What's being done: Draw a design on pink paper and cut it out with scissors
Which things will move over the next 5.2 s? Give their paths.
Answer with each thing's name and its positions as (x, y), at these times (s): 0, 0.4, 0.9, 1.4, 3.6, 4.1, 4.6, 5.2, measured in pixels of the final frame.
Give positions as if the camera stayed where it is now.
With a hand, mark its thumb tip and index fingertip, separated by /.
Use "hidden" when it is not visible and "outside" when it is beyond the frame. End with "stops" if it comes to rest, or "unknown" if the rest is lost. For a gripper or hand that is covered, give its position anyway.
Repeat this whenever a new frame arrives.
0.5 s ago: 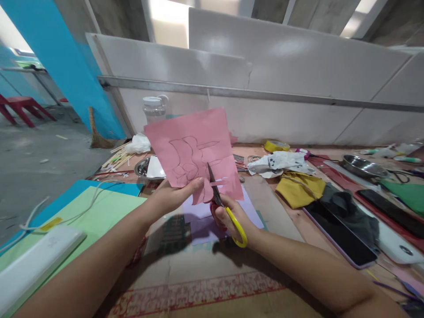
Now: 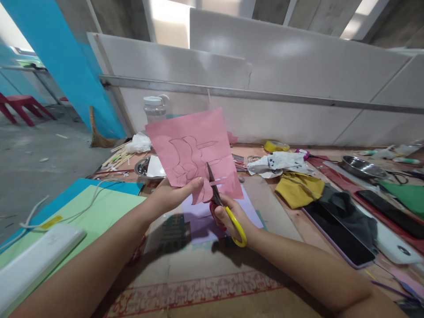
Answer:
pink paper with drawn design: (195, 154) (201, 154) (203, 153) (203, 153) (204, 159) stops
left hand: (202, 178)/(198, 174) (200, 174)/(198, 178) (201, 175)/(200, 176) (201, 176)/(195, 186) (201, 178)/(202, 174) (200, 178)/(201, 177) (201, 179)/(201, 173) (203, 178)/(201, 167)

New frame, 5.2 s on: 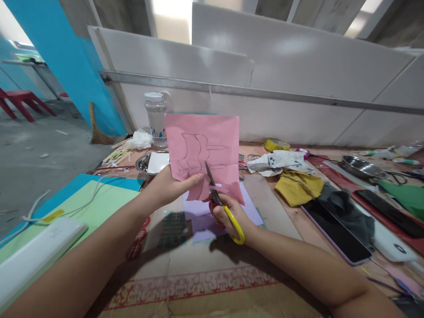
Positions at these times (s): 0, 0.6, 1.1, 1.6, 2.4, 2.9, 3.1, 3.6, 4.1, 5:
scissors with yellow and red handles: (216, 200) (214, 201) (215, 199) (218, 198) (220, 198) (222, 199) (222, 199) (223, 198) stops
left hand: (204, 174)/(202, 164) (191, 165)/(186, 169) (197, 170)/(190, 172) (201, 173)/(197, 176) (203, 175)/(196, 184) (204, 172)/(199, 184) (205, 172)/(199, 185) (209, 172)/(201, 182) (209, 172)/(204, 182) (209, 173)/(205, 181)

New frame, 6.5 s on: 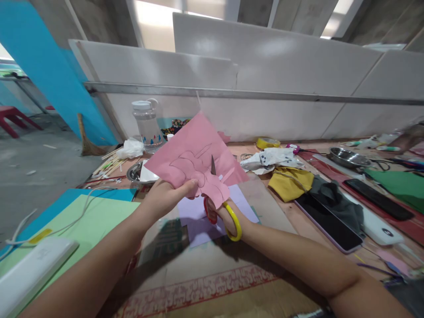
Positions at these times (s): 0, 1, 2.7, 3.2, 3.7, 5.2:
pink paper with drawn design: (196, 158) (200, 162) (191, 174) (187, 177) (192, 181) (199, 177)
left hand: (197, 179)/(194, 190) (200, 183)/(192, 199) (172, 175)/(166, 175) (177, 169)/(169, 177) (178, 174)/(172, 184) (189, 179)/(184, 185)
right hand: (204, 201)/(211, 207) (217, 200)/(212, 204) (200, 212)/(198, 205) (198, 208)/(208, 212) (204, 209)/(209, 215) (207, 200)/(215, 202)

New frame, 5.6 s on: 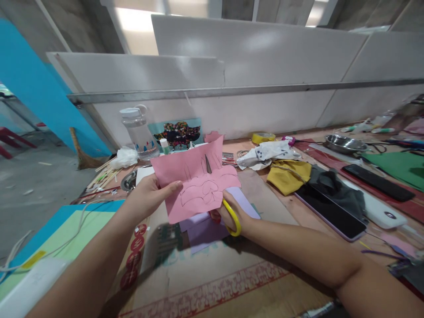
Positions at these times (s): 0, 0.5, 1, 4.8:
pink paper with drawn design: (195, 180) (195, 180) (194, 181) (189, 188)

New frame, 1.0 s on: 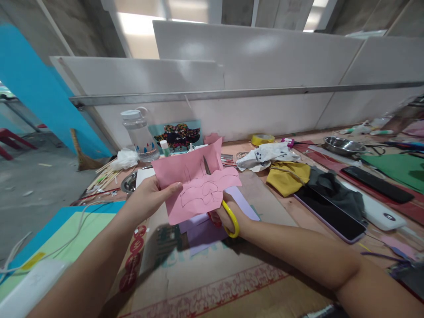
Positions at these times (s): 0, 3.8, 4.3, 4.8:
pink paper with drawn design: (194, 182) (188, 190) (179, 186) (148, 181)
scissors with yellow and red handles: (217, 199) hidden hidden (243, 191)
left hand: (185, 184)/(181, 190) (182, 186)/(176, 191) (174, 179)/(168, 183) (141, 172)/(140, 174)

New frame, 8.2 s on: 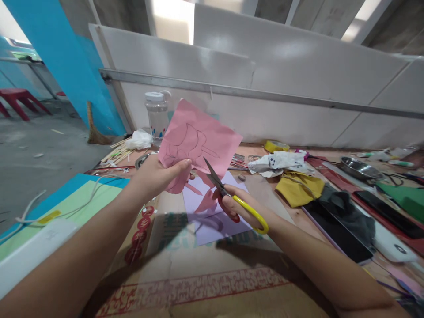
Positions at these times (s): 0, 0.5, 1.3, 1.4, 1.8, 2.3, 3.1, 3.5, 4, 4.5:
pink paper with drawn design: (197, 144) (194, 141) (190, 137) (191, 139) (196, 146) (198, 149) (199, 148) (200, 147) (201, 146) (202, 150)
right hand: (221, 197)/(216, 201) (225, 197)/(223, 202) (223, 199)/(215, 203) (223, 198)/(216, 203) (222, 198)/(217, 202) (223, 198)/(218, 202) (218, 200)/(216, 202) (214, 201)/(217, 203) (212, 204)/(215, 203) (211, 205)/(214, 205)

